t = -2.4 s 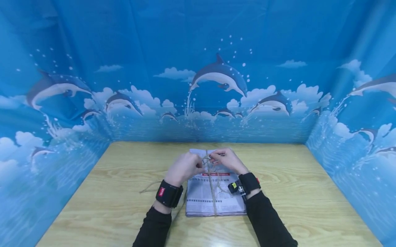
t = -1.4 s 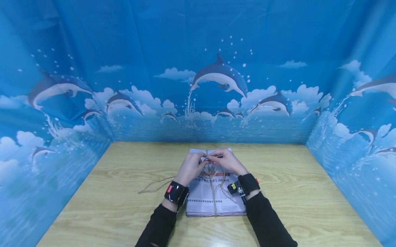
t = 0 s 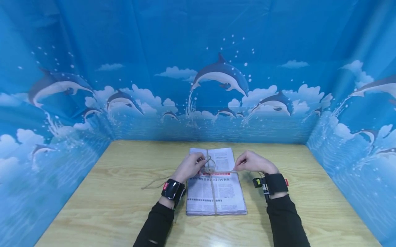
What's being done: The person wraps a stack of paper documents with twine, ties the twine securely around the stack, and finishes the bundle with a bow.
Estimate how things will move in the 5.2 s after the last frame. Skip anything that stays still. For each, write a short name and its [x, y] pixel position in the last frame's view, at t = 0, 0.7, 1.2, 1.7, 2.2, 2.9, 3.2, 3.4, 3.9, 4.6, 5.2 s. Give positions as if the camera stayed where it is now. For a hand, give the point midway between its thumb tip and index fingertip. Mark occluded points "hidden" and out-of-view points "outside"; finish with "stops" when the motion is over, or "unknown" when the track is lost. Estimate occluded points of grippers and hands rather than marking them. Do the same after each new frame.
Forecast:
left hand: [204, 163] [206, 168] [203, 168] [205, 166] [203, 166] [201, 164] [200, 165] [201, 165] [203, 166] [203, 171] [209, 164]
right hand: [233, 170] [236, 166] [255, 166] [212, 170] [209, 170] [207, 168] [208, 173] [209, 171] [212, 168] [219, 165] [212, 165]

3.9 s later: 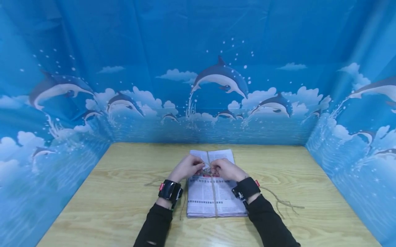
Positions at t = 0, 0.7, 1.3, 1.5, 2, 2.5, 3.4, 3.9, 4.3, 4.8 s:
left hand: [203, 168] [203, 173] [209, 166] [208, 167] [207, 171] [205, 168] [205, 178] [207, 179] [211, 169] [210, 166]
right hand: [212, 170] [219, 167] [212, 166] [213, 165] [219, 161] [220, 161] [231, 158] [219, 167] [216, 168] [215, 169]

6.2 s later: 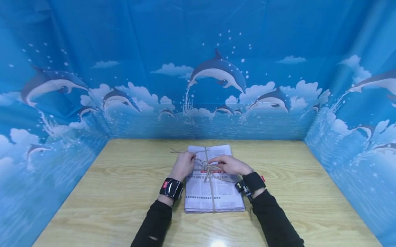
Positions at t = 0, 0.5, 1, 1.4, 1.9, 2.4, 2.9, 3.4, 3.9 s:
left hand: [195, 157] [210, 165] [207, 174] [205, 176] [202, 171] [203, 174] stops
right hand: [211, 164] [213, 164] [213, 164] [213, 165] [218, 154] [225, 156] [229, 155] [229, 158] [231, 162]

